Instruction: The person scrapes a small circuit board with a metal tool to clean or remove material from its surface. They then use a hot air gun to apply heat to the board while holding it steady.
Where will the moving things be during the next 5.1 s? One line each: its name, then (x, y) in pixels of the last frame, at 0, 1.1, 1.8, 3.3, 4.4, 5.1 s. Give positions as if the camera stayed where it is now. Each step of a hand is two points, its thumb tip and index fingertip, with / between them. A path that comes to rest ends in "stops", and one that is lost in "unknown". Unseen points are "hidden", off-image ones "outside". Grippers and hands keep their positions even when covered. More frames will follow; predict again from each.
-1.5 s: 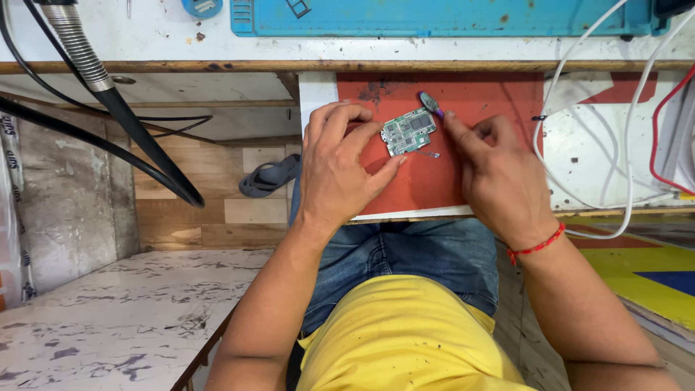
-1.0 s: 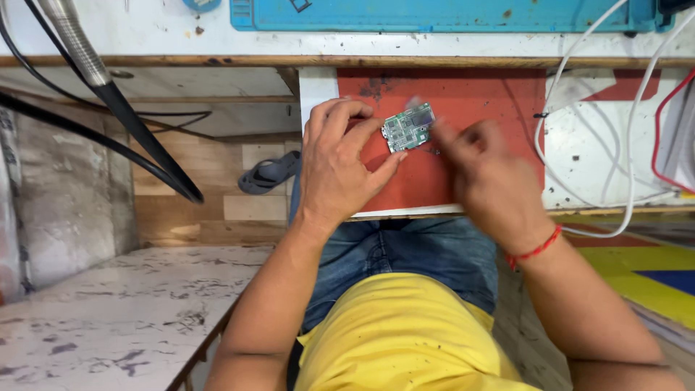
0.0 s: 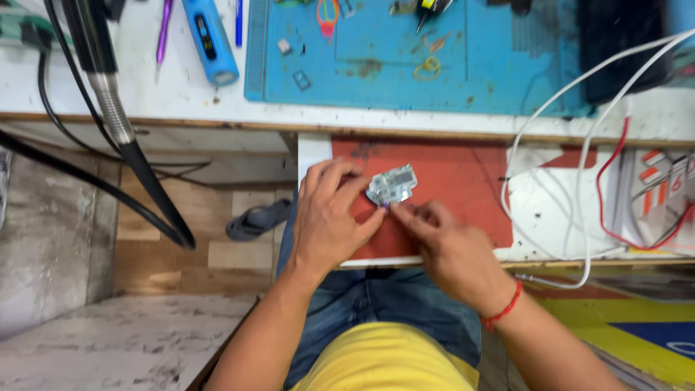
small purple-handled brush: (383, 200) (408, 167) (409, 175) (395, 188) (410, 178) (416, 186)
right hand: (426, 236)/(392, 202) (435, 206)/(419, 177) (441, 221)/(420, 187) (433, 225)/(404, 190) (435, 216)/(418, 185) (436, 225)/(422, 194)

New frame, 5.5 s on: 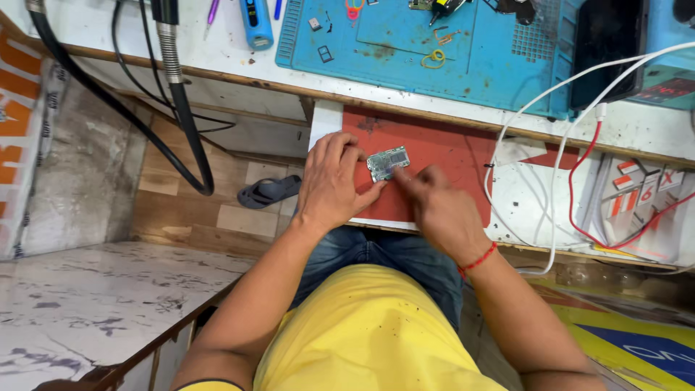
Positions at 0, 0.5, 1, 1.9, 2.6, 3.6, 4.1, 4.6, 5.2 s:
small purple-handled brush: (391, 167) (376, 182) (384, 182) (395, 178) (406, 149) (400, 165) (410, 162) (404, 154) (378, 181)
small green circuit board: (388, 164) (387, 170) (388, 164) (386, 164) (385, 166) (385, 182) (387, 176) (387, 172) (390, 169)
left hand: (379, 186)/(361, 159) (378, 192)/(360, 167) (376, 189)/(360, 159) (375, 188)/(359, 159) (377, 190)/(362, 164) (377, 202)/(362, 172) (378, 197)/(362, 170) (378, 195)/(364, 164) (376, 190)/(363, 161)
right hand: (421, 199)/(399, 171) (413, 205)/(388, 183) (414, 212)/(393, 183) (427, 214)/(402, 179) (433, 190)/(412, 157) (423, 207)/(404, 178) (433, 209)/(412, 172) (427, 204)/(408, 172) (417, 204)/(395, 175)

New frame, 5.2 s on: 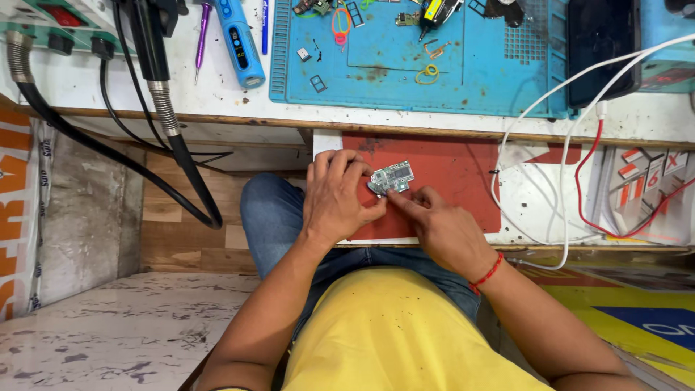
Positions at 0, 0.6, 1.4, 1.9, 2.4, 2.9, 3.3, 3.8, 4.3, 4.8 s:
small purple-handled brush: (381, 191) (405, 170) (405, 172) (402, 168) (399, 176) (395, 176) (408, 162) (406, 166) (400, 176) (397, 179)
right hand: (423, 211)/(398, 184) (433, 209)/(410, 178) (429, 220)/(407, 189) (430, 211)/(405, 182) (427, 209)/(401, 182) (424, 210)/(400, 181) (436, 207)/(414, 178) (431, 209)/(409, 177) (429, 212)/(403, 183) (430, 215)/(403, 180)

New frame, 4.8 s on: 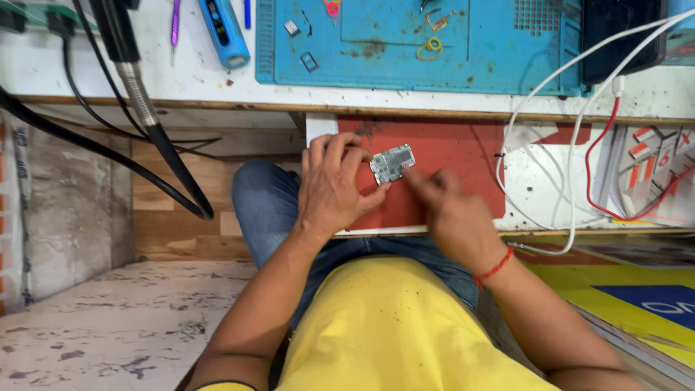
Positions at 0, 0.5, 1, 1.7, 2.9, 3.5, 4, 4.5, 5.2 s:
small purple-handled brush: (399, 167) (389, 174) (396, 168) (396, 146) (406, 153) (398, 166) (386, 173) (390, 172) (397, 164)

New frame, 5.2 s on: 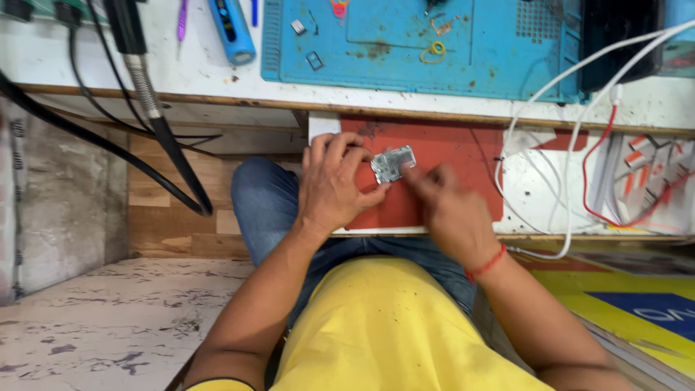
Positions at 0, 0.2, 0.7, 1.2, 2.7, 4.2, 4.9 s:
small purple-handled brush: (399, 165) (407, 147) (410, 148) (400, 155) (401, 151) (403, 150) (404, 170)

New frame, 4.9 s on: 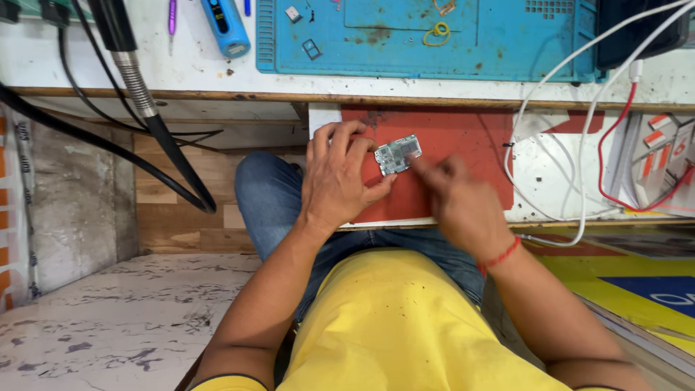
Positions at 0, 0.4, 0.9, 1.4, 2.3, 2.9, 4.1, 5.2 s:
right hand: (441, 186)/(415, 152) (436, 188)/(408, 155) (431, 182)/(409, 154) (433, 183)/(408, 154) (441, 184)/(416, 150) (430, 193)/(407, 160) (425, 194)/(404, 159) (434, 187)/(415, 153)

